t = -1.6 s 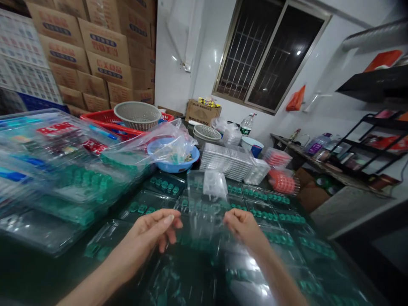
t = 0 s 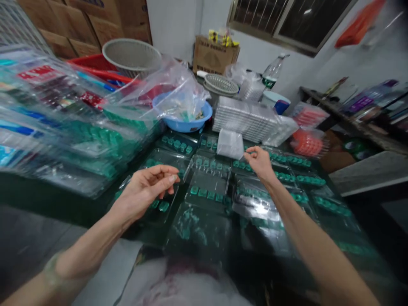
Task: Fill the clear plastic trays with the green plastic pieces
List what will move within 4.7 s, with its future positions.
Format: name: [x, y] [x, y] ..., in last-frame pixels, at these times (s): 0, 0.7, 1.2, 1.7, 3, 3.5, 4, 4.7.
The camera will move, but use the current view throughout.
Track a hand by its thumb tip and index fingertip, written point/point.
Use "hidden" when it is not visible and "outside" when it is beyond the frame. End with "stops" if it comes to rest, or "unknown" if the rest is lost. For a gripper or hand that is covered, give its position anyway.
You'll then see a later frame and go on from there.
clear plastic bag: [156, 98] [156, 98] [151, 91] [166, 86] [184, 104] [179, 100] [171, 100] [155, 96]
left hand: [179, 179]/[179, 175] [128, 165]/[133, 151] [177, 111]/[174, 105] [174, 49]/[179, 56] unknown
right hand: [244, 155]/[245, 153] [232, 232]/[227, 233] unknown

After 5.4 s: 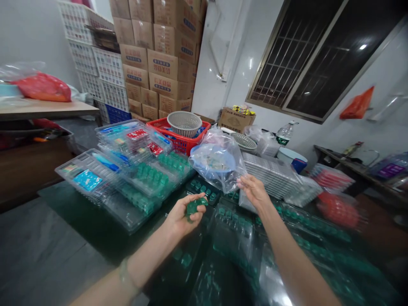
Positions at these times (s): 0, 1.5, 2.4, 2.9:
clear plastic bag: [218, 159] [225, 163] [205, 188] [216, 166]
handful of green plastic pieces: [196, 207] hidden [197, 258] [196, 259]
left hand: [200, 197]/[203, 194] [184, 226]/[189, 235] [211, 233]/[209, 233] [219, 231]/[211, 239]
right hand: [240, 177]/[243, 176] [215, 160]/[217, 158] [216, 236]/[213, 233] [250, 147]/[239, 137]

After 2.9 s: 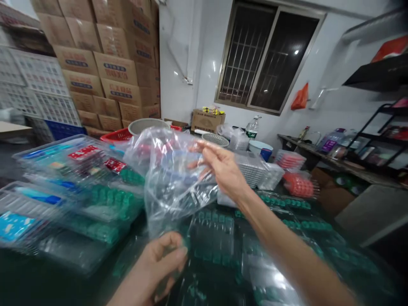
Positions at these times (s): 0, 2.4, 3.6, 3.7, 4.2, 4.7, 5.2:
handful of green plastic pieces: [164, 282] outside outside outside outside [216, 293] outside
green plastic piece: hidden hidden [266, 277] [264, 255] [253, 246] stops
left hand: [188, 242]/[182, 252] [275, 303]/outside [241, 292]/[245, 304] [237, 284]/[242, 297] [225, 274]/[227, 284] [222, 268]/[230, 265] [234, 271]/[237, 278]

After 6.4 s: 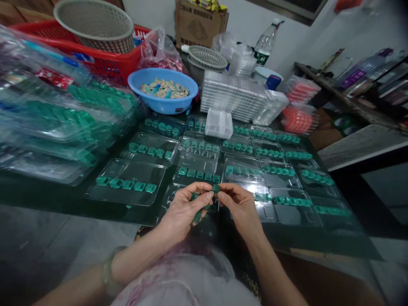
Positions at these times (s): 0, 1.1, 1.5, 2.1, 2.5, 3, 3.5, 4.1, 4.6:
handful of green plastic pieces: [197, 209] [205, 214] [204, 214] [199, 208] [201, 203] [206, 215] [203, 211] [204, 204] [203, 204]
green plastic piece: [215, 188] [223, 197] [237, 185] [235, 171] stops
green plastic piece: hidden hidden hidden hidden hidden hidden [221, 194] [220, 200] [220, 204]
left hand: [213, 192]/[211, 191] [219, 197]/[215, 198] [219, 195]/[221, 198] [210, 191]/[215, 193] [210, 189]/[217, 189] [217, 189]/[218, 201] [221, 197]/[217, 203] [220, 201]/[219, 208] [220, 202]/[218, 210]
right hand: [219, 194]/[217, 189] [228, 203]/[223, 193] [241, 189]/[238, 184] [239, 172]/[236, 171] [230, 193]/[223, 181] [221, 210]/[213, 203] [227, 196]/[225, 192] [221, 205]/[219, 206] [225, 205]/[220, 214]

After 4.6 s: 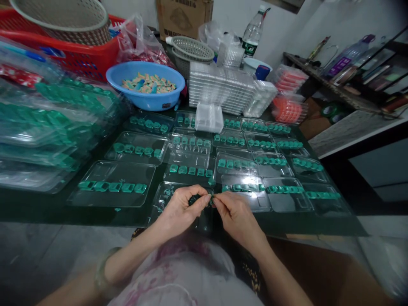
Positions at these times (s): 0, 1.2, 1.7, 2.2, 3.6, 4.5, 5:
handful of green plastic pieces: [194, 201] [201, 194] [197, 204] [199, 209] [185, 208] [195, 209] [198, 203]
green plastic piece: [212, 199] [215, 191] [214, 188] [221, 191] [237, 168] stops
left hand: [211, 197]/[210, 206] [214, 193]/[220, 187] [217, 185]/[216, 188] [219, 191]/[217, 198] [202, 184]/[205, 192] [209, 183]/[215, 187] [212, 188]/[212, 188]
right hand: [217, 200]/[213, 209] [219, 196]/[215, 201] [220, 197]/[218, 184] [226, 198]/[226, 191] [240, 170]/[237, 168] [212, 193]/[212, 193] [218, 196]/[218, 188]

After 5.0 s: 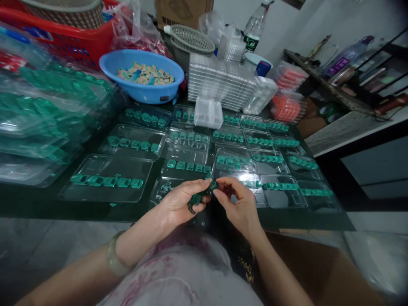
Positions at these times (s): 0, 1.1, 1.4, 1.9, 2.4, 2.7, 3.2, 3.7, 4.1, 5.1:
handful of green plastic pieces: [197, 199] [198, 194] [201, 192] [201, 190] [199, 203] [200, 203] [205, 203] [205, 199] [201, 194] [198, 181]
green plastic piece: [214, 184] [245, 168] stops
green plastic piece: hidden hidden hidden hidden [214, 195] [216, 193] [220, 197] [257, 169] stops
left hand: [212, 184]/[211, 184] [205, 175]/[212, 180] [201, 174]/[211, 176] [203, 174]/[212, 176] [215, 190]/[215, 189] [217, 187]/[214, 187] [222, 189]/[220, 190] [219, 185]/[220, 186] [213, 180]/[216, 180] [215, 185]/[219, 181]
right hand: [217, 192]/[217, 184] [247, 169]/[244, 167] [245, 176]/[241, 168] [211, 196]/[210, 197] [221, 191]/[220, 193] [220, 191]/[219, 194] [224, 203]/[220, 195] [260, 172]/[258, 168] [254, 172]/[250, 171] [223, 192]/[225, 187]

